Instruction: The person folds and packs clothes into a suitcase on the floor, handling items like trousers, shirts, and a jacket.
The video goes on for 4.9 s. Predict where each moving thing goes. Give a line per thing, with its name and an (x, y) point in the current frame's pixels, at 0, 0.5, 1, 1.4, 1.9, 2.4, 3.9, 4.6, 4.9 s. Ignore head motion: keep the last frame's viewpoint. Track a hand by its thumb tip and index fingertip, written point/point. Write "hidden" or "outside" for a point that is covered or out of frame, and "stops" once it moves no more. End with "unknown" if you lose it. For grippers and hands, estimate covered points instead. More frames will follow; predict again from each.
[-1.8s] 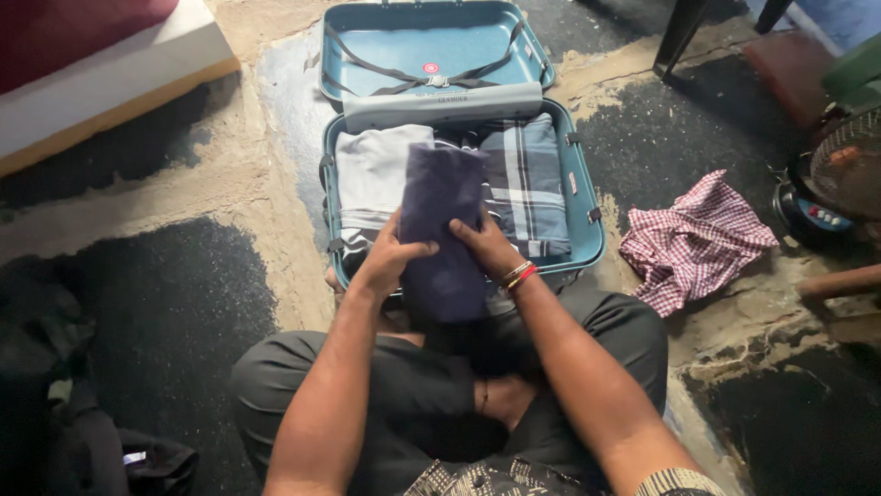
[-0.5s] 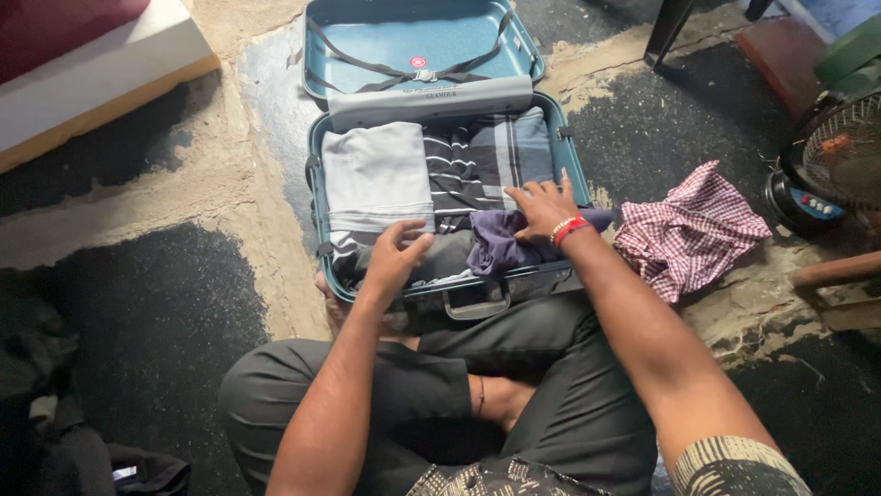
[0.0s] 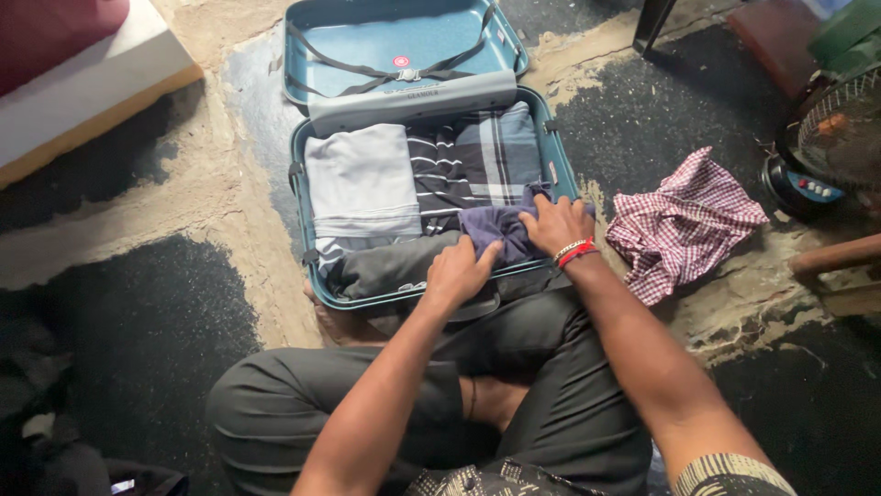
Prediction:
left hand: (497, 247)/(469, 251) (493, 254)/(486, 245) (506, 249)/(496, 232) (480, 252)/(488, 216) (479, 251)/(478, 232) (476, 253)/(483, 229) (495, 259)/(480, 264) (476, 259)/(476, 254) (482, 263)/(474, 255)
right hand: (521, 217)/(540, 205) (530, 227)/(546, 195) (534, 255)/(532, 202) (521, 240)/(538, 226) (533, 235)/(557, 204) (507, 237)/(556, 204) (483, 256)/(479, 226) (479, 263)/(478, 229) (514, 200)/(531, 184)

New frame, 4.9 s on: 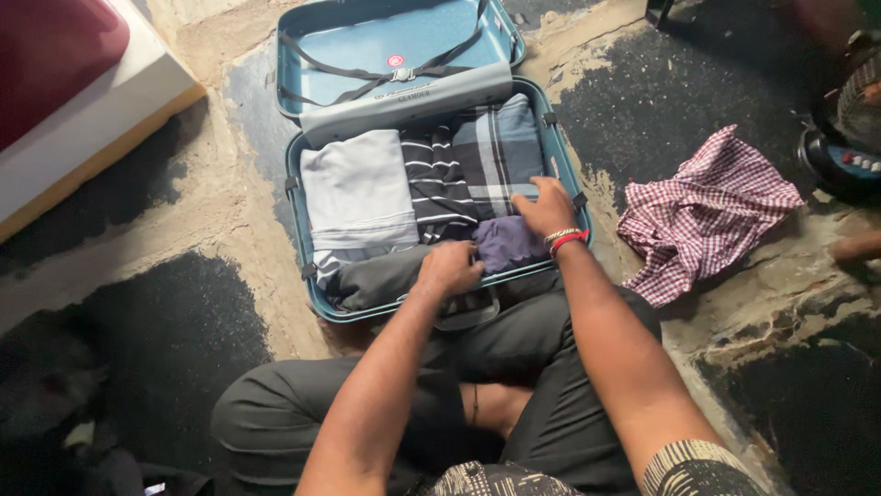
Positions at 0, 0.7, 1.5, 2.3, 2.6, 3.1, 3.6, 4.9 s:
pile of dark clothes: (58, 413) (58, 413) (58, 413) (58, 413) (58, 413) (58, 413) outside outside
left hand: (479, 265)/(473, 256) (473, 258)/(471, 252) (483, 280)/(470, 270) (436, 302)/(421, 262) (347, 309)/(327, 293) (216, 410)/(178, 389) outside (136, 406)/(59, 433)
right hand: (514, 199)/(533, 181) (538, 183)/(549, 159) (485, 218)/(489, 197) (462, 247)/(470, 230) (455, 262)/(455, 230) (425, 275)/(416, 238) unknown

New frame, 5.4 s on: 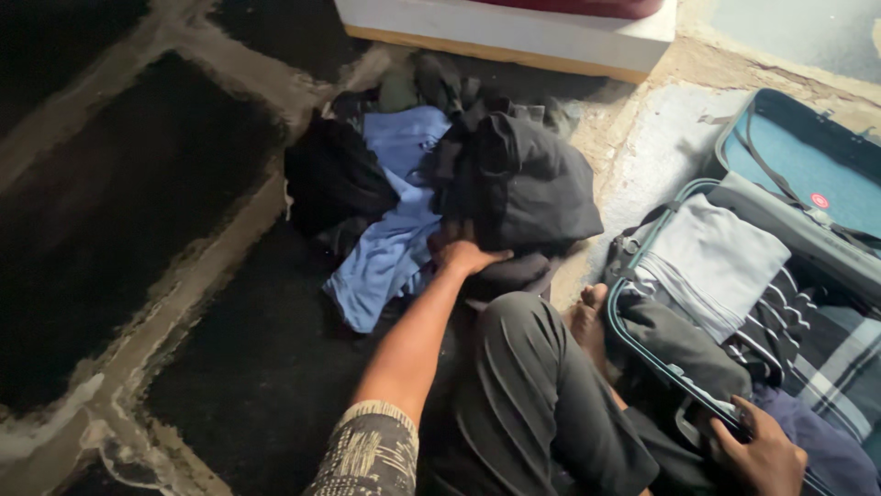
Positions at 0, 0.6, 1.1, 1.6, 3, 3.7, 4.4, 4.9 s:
light blue T-shirt: (394, 227) (410, 231) (409, 229) (464, 257) (809, 434) outside (740, 421) (694, 389)
pile of dark clothes: (461, 186) (483, 207) stops
left hand: (509, 258)/(461, 216) (474, 270)/(457, 243) (379, 289)/(350, 271) (454, 251)/(457, 243) (595, 263)/(595, 259) (690, 179)/(693, 167) (581, 311)/(566, 296) (654, 321)/(672, 290)
right hand: (713, 419)/(736, 394) (715, 425)/(737, 402) (709, 424)/(732, 403) (727, 431)/(756, 416) outside outside outside (799, 451)/(804, 433)

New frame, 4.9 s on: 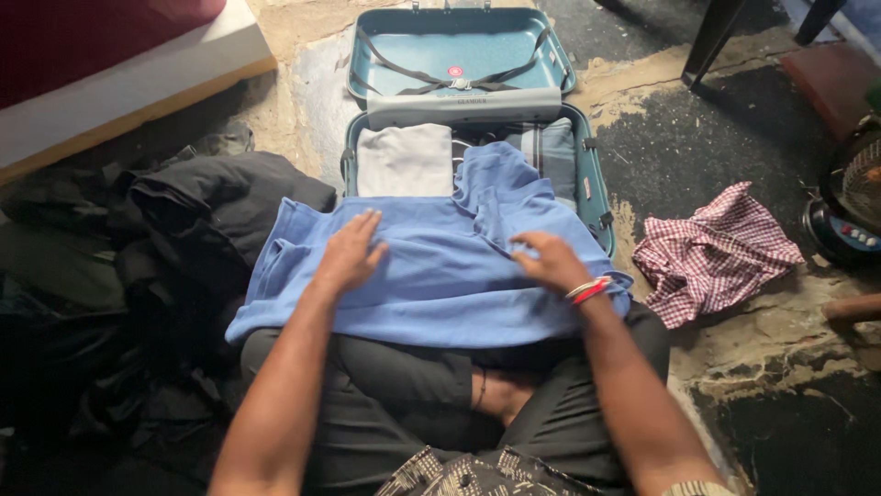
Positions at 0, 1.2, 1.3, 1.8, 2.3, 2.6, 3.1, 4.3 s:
light blue T-shirt: (440, 269) (452, 259) (445, 256) (453, 239) (442, 249) (444, 246) (472, 223) (481, 216)
left hand: (382, 245)/(376, 213) (326, 304)/(320, 281) (306, 293)/(303, 269) (287, 226)/(285, 177) (301, 308)/(314, 297) (310, 299)/(313, 300) (272, 219)/(281, 228) (267, 261)/(272, 241)
right hand: (517, 254)/(514, 240) (564, 254)/(561, 242) (587, 240)/(574, 224) (583, 127)/(589, 100) (577, 323)/(563, 287) (587, 303)/(574, 284) (696, 242)/(675, 238) (677, 243)/(666, 224)

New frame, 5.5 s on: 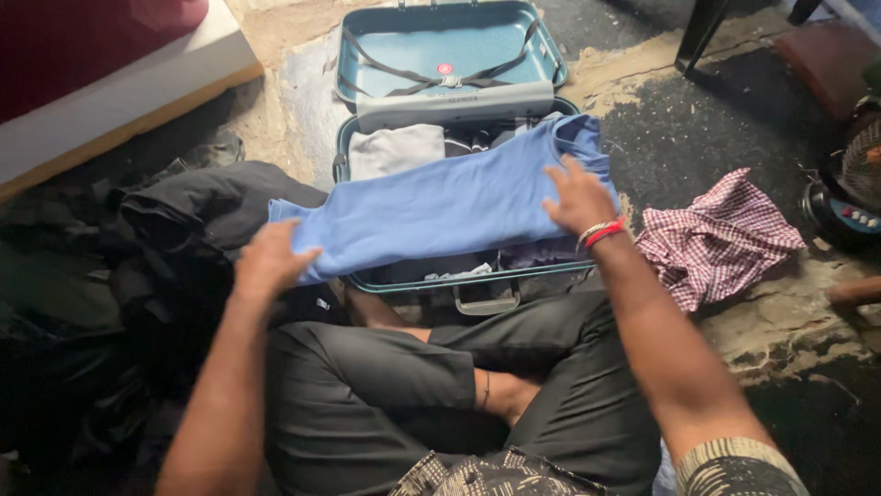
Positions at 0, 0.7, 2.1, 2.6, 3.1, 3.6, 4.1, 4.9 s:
light blue T-shirt: (447, 207) (453, 201) (439, 217) (390, 219) (414, 215) (449, 209) (454, 210) (412, 217)
left hand: (313, 254)/(293, 221) (290, 248)/(296, 225) (284, 247)/(275, 245) (199, 229)/(190, 226) (248, 231)/(248, 222) (324, 224)/(318, 208) (335, 233)/(329, 258) (288, 238)/(284, 232)
right hand: (546, 203)/(546, 164) (589, 214)/(583, 189) (519, 244)/(526, 218) stops

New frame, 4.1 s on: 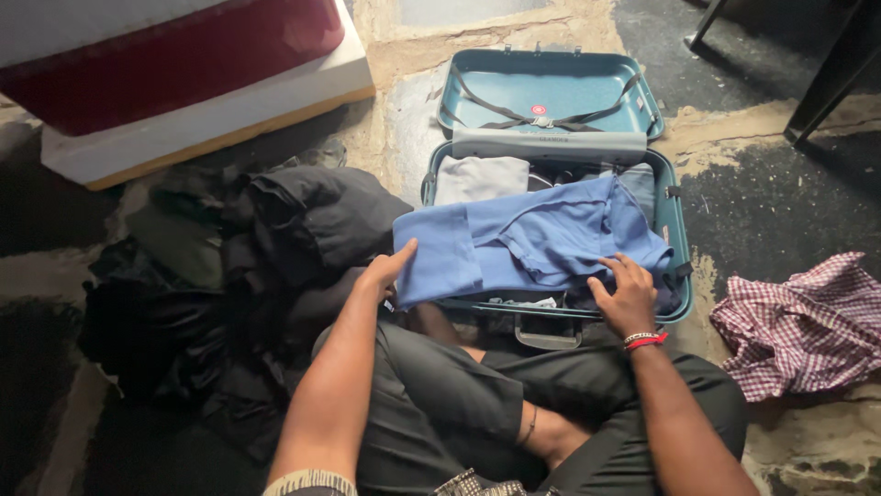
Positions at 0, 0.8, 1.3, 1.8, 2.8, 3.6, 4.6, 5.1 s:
light blue T-shirt: (530, 244) (490, 244) (529, 238) (531, 243) (492, 249) (474, 248) (503, 237) (497, 240)
left hand: (414, 247)/(402, 270) (374, 244)/(372, 238) (423, 240)/(432, 223) (465, 262)/(446, 253) (416, 255)/(418, 258) (405, 247)/(408, 250) (457, 256)/(474, 251) (398, 226)/(430, 218)
right hand: (591, 283)/(601, 261) (592, 283)/(604, 264) (590, 281)/(602, 261) (562, 292)/(577, 264) (483, 315)/(485, 271) (467, 258)/(462, 234) (475, 282)/(517, 224) (452, 265)/(455, 249)

